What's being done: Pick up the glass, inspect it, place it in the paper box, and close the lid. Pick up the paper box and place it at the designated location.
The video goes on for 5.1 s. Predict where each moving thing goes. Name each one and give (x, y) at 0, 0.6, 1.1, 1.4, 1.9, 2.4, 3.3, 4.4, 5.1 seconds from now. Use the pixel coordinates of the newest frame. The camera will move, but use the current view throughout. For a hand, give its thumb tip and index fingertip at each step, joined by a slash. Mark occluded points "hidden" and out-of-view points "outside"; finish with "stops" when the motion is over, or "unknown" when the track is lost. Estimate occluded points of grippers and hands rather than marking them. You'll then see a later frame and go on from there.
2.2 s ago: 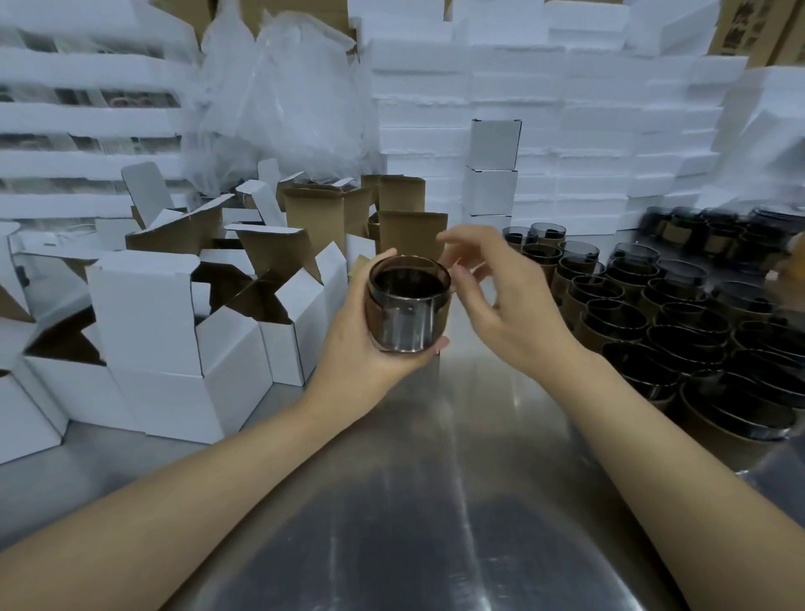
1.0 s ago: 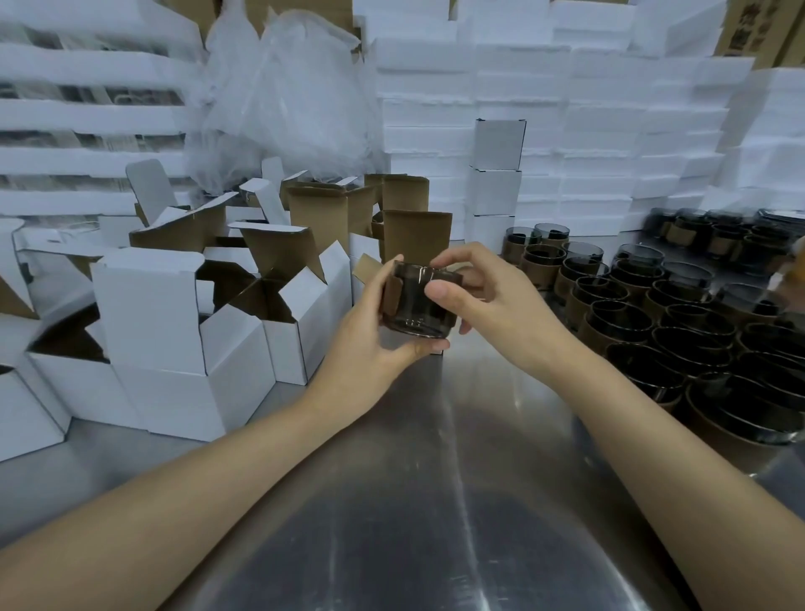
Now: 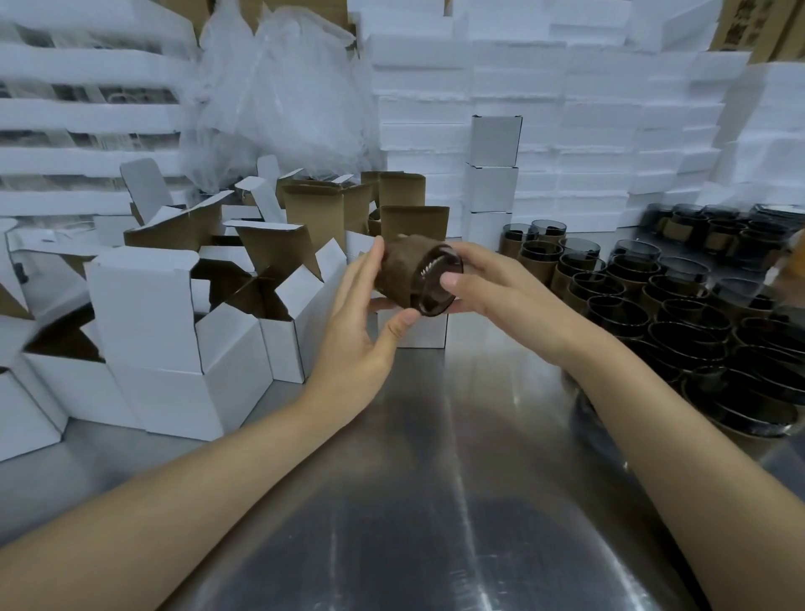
smoked glass with brown sleeve: (419, 273) (428, 279) (441, 266) (434, 296) (437, 299) hidden hidden hidden hidden
small white paper box: (415, 315) (415, 315) (442, 330) (442, 331) (437, 324) (434, 332) (429, 333) (427, 310) (445, 247)
left hand: (416, 301)/(385, 234) (401, 287)/(391, 233) (421, 321)/(435, 307) (426, 322)/(436, 307) (429, 322)/(409, 250) (432, 330)/(436, 284) (424, 318)/(411, 274) (407, 332)/(397, 269) (403, 333)/(411, 294)
right hand: (433, 277)/(420, 252) (433, 289)/(426, 246) (439, 287)/(453, 250) (449, 301)/(438, 313) (476, 270)/(482, 237) (465, 286)/(442, 242) (428, 286)/(417, 283) (422, 297)/(436, 277) (474, 263)/(464, 218)

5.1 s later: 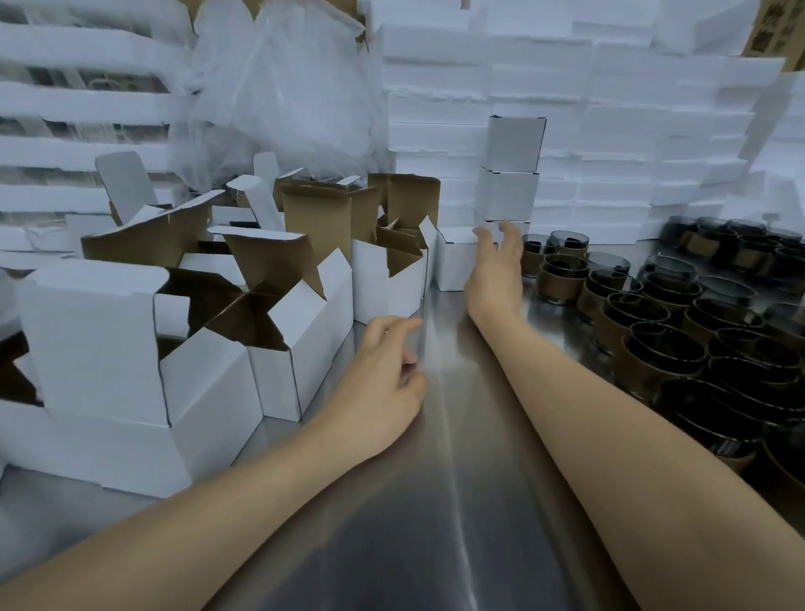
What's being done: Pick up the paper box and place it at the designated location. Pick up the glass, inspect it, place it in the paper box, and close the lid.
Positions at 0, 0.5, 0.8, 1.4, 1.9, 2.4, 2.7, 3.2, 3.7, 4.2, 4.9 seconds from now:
small white paper box: (460, 258) (461, 237) (455, 235) (488, 236) stops
small white paper box: (387, 278) (387, 278) (387, 278) (387, 294) (382, 299) (434, 333) (446, 341) (437, 341) (445, 353) (442, 350) (439, 343)
smoked glass with brown sleeve: (657, 357) (657, 357) (657, 357) (657, 357) (657, 357) (657, 357) (657, 357) (657, 357) (596, 353) (538, 350) (516, 305)
left hand: (417, 360)/(426, 314) (426, 365)/(442, 332) (423, 364)/(442, 345) (408, 354)/(388, 287) (401, 350)/(369, 281) (421, 319)/(382, 247) (425, 321)/(408, 260) (427, 339)/(391, 329) (437, 342)/(391, 292) (429, 337)/(379, 279) (414, 332)/(385, 288)
right hand: (491, 277)/(481, 228) (450, 260)/(444, 240) (457, 262)/(455, 254) (426, 312)/(408, 265) (429, 337)/(392, 267) (456, 283)/(447, 272) (483, 280)/(470, 256) (466, 294)/(475, 336) (594, 283)/(600, 274) (544, 306)/(513, 281) (523, 274)/(523, 290)

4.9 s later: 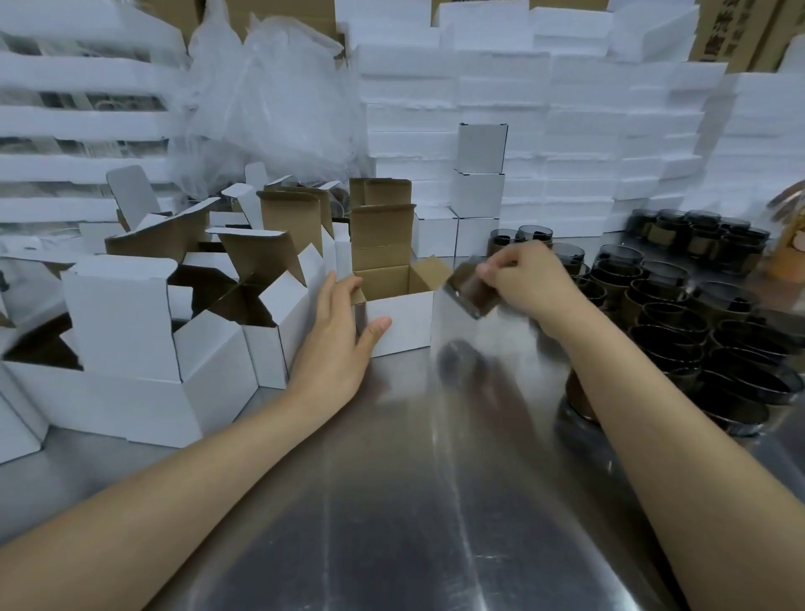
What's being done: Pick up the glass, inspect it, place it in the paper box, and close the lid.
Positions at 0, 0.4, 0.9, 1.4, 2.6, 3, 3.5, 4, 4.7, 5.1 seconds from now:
smoked glass with brown sleeve: (472, 289) (428, 263) (412, 313) (402, 285) (397, 281) (402, 280) (401, 289) (404, 285) (399, 283) (414, 287)
left hand: (384, 314)/(361, 278) (391, 316)/(365, 261) (429, 343)/(403, 279) (411, 320)/(348, 235) (406, 314)/(366, 243) (408, 314)/(366, 241) (410, 322)/(378, 248) (404, 323)/(380, 255) (409, 312)/(374, 242) (413, 318)/(392, 263)
right hand: (478, 262)/(478, 276) (445, 231)/(433, 234) (415, 283)/(402, 284) (407, 324)/(393, 254) (417, 320)/(412, 257) (411, 318)/(411, 254) (409, 301)/(403, 247) (406, 329)/(399, 253) (411, 297)/(412, 252) (422, 249)/(408, 316)

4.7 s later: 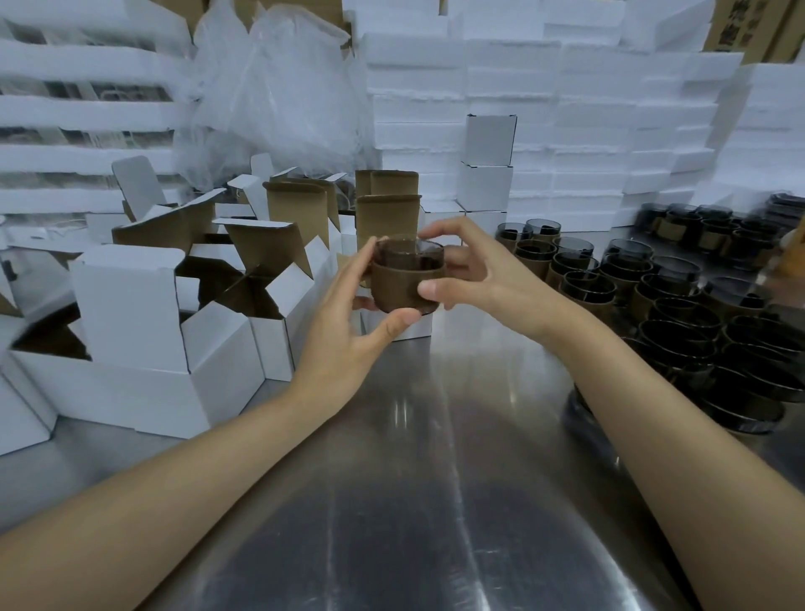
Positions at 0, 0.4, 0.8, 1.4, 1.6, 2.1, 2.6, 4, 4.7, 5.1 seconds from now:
small white paper box: (394, 315) (394, 315) (394, 315) (394, 315) (402, 310) (421, 327) (422, 323) (421, 323) (414, 319) (418, 297)
smoked glass with brown sleeve: (407, 276) (422, 280) (428, 289) (424, 282) (433, 257) (414, 291) (421, 296) hidden hidden hidden
left hand: (418, 305)/(383, 234) (421, 311)/(400, 255) (433, 327)/(403, 247) (412, 318)/(396, 260) (395, 309)/(400, 294) (408, 316)/(413, 312) (380, 285)/(368, 249) (394, 309)/(385, 270) (405, 310)/(395, 278) (386, 342)/(390, 288)
right hand: (419, 290)/(420, 244) (431, 241)/(416, 309) (432, 240)/(423, 285) (437, 259)/(434, 264) (446, 236)/(446, 240) (417, 288)/(418, 298) (472, 250)/(478, 218) (422, 267)/(411, 264) (417, 287)/(402, 282) (411, 301)/(437, 258)

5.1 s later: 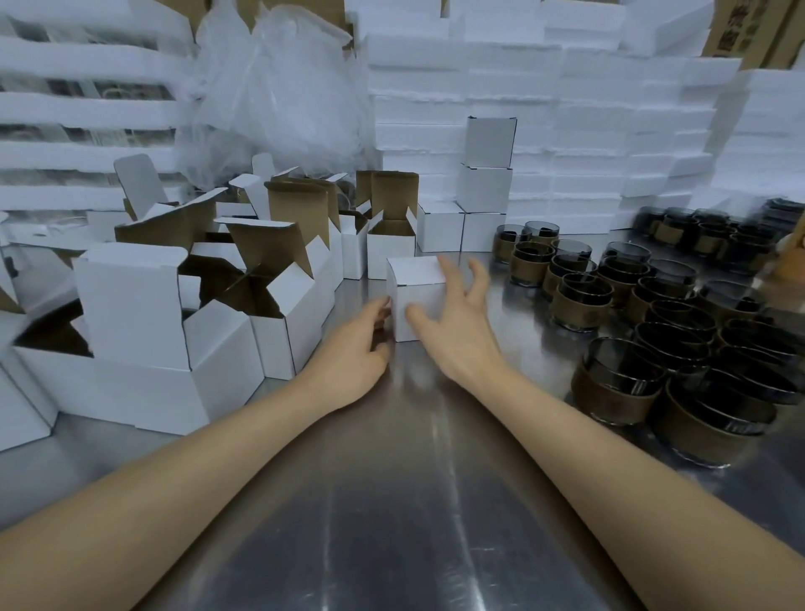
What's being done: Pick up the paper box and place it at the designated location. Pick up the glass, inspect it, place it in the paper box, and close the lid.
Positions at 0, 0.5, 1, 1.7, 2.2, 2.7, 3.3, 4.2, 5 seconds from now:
small white paper box: (418, 297) (465, 224) (449, 186) (439, 189) stops
small white paper box: (391, 248) (391, 248) (391, 248) (391, 248) (391, 248) (391, 248) (393, 294) (402, 303) (385, 269)
smoked glass with brown sleeve: (619, 382) (619, 382) (619, 382) (619, 382) (619, 382) (619, 382) (619, 382) (619, 382) (553, 357)
left hand: (386, 342)/(389, 288) (394, 342)/(399, 296) (399, 335)/(405, 295) (403, 332)/(413, 303) (403, 334)/(415, 327) (396, 334)/(407, 329) (397, 327)/(411, 258) (402, 323)/(370, 290) (402, 318)/(368, 273)
right hand: (410, 301)/(437, 259) (438, 239)/(495, 222) (423, 198)/(479, 184) (433, 227)/(417, 205) (427, 209)/(424, 184) (385, 230)/(385, 228) (413, 276)/(411, 290) (428, 267)/(437, 309) (503, 269)/(503, 260)

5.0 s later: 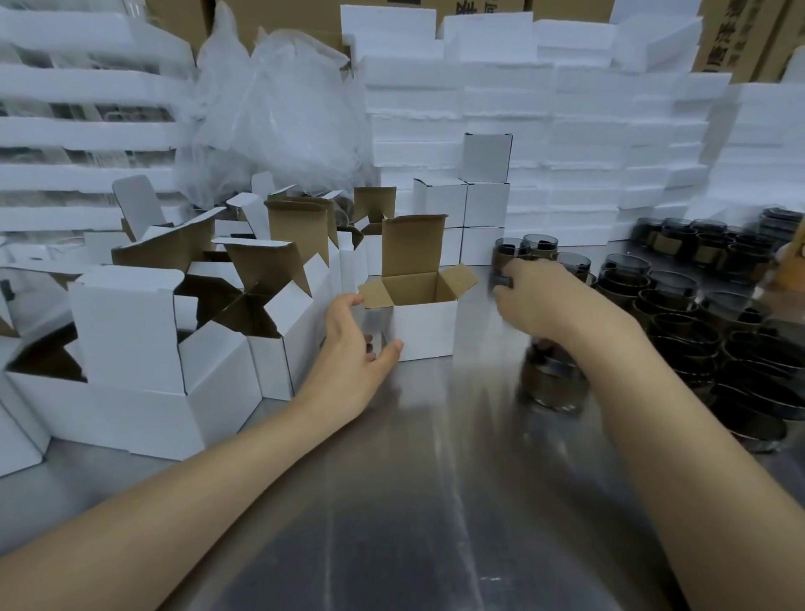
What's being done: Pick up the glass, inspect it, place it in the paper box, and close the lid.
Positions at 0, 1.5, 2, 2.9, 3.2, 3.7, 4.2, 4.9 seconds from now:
smoked glass with brown sleeve: (555, 373) (441, 345) (406, 309) (395, 319) (395, 322) (395, 315) (389, 312) (401, 301)
left hand: (402, 335)/(366, 290) (435, 373)/(428, 298) (411, 338)/(391, 274) (395, 348)/(371, 278) (394, 352)/(383, 286) (395, 344)/(381, 284) (394, 344)/(376, 283) (412, 344)/(381, 273)
right hand: (502, 285)/(502, 275) (444, 330)/(444, 332) (448, 288)/(429, 293) (426, 345)/(406, 288) (429, 343)/(404, 295) (409, 348)/(427, 303) (414, 342)/(422, 303) (409, 336)/(417, 301)

